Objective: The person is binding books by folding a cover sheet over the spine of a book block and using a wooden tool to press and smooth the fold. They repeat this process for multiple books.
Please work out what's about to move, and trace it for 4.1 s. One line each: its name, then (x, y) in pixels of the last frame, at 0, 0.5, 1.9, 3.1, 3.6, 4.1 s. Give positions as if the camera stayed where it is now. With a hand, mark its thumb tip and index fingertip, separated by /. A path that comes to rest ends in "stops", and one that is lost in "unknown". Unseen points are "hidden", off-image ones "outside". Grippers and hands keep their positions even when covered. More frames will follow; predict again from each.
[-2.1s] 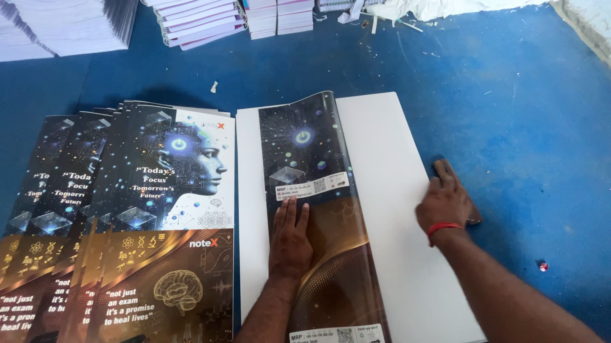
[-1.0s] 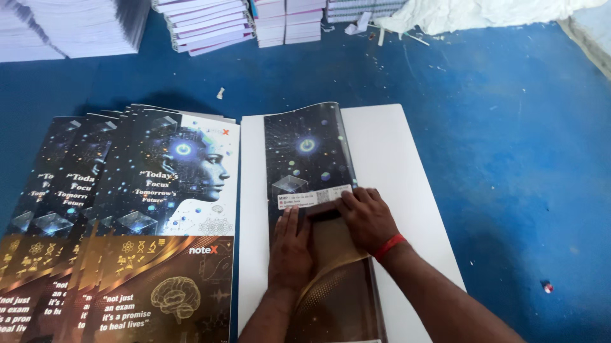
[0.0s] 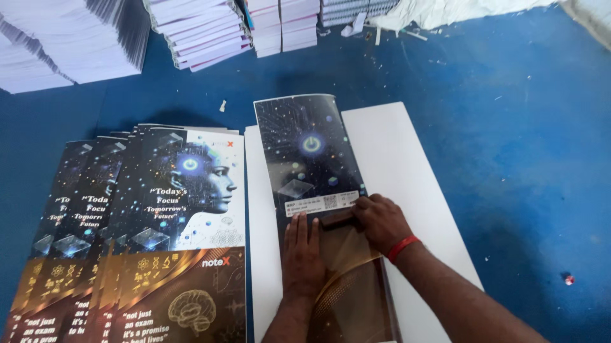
dark wooden creasing tool: (351, 217) (356, 237) (370, 278) (379, 319) (386, 327) outside
folded blue and brown cover sheet: (327, 217) (323, 223) (326, 223) (325, 227) stops
left hand: (311, 247)/(314, 218) (312, 247)/(313, 220) (345, 252)/(310, 217) stops
right hand: (358, 223)/(355, 215) (366, 237)/(360, 234) (381, 274)/(379, 277) (390, 309)/(379, 309) (403, 336)/(391, 333) outside

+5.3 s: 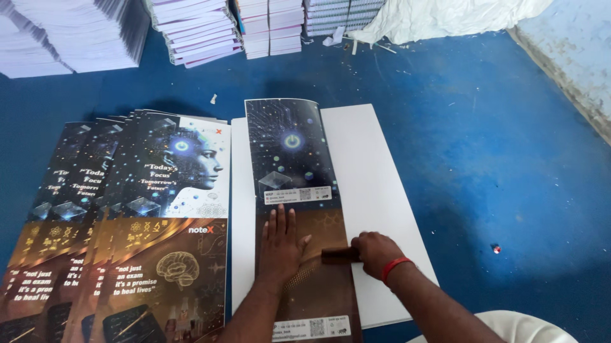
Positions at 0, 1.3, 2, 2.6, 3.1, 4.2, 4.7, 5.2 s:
dark wooden creasing tool: (348, 255) (335, 204) (327, 188) (325, 174) (320, 159) (319, 137) (321, 129) (327, 124)
left hand: (309, 236)/(291, 210) (315, 275)/(285, 210) (315, 275)/(284, 210) (314, 275)/(283, 210) (311, 274)/(282, 209) (310, 274)/(282, 213) stops
right hand: (369, 257)/(358, 253) (341, 215)/(343, 204) (334, 197)/(335, 185) (331, 182)/(332, 173) (324, 167)/(328, 159) (321, 146)/(329, 137) (322, 137)/(328, 131) (322, 133)/(334, 127)

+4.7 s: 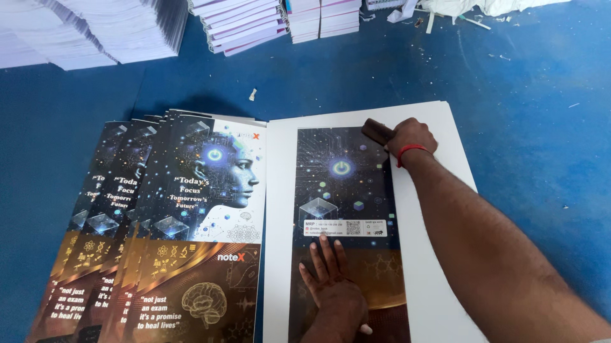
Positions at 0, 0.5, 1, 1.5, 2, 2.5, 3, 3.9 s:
dark wooden creasing tool: (387, 138) (395, 131) (420, 145) (449, 185) (499, 224) (513, 236) stops
folded blue and brown cover sheet: (347, 246) (347, 248) (348, 247) (349, 247) (352, 248) (354, 250) (360, 259) (262, 252)
left hand: (364, 326)/(334, 244) (362, 316)/(333, 245) (368, 328)/(333, 243) (373, 329)/(335, 243) (375, 328)/(347, 247) (375, 321)/(373, 293) (405, 283)/(380, 262) (233, 232)/(210, 224)
right hand: (387, 147)/(395, 139) (387, 142)/(404, 133) (406, 156)/(426, 155) (435, 194)/(456, 189) (479, 234)/(520, 215) (430, 287)/(430, 278) (406, 294)/(403, 269) (413, 327)/(410, 308)

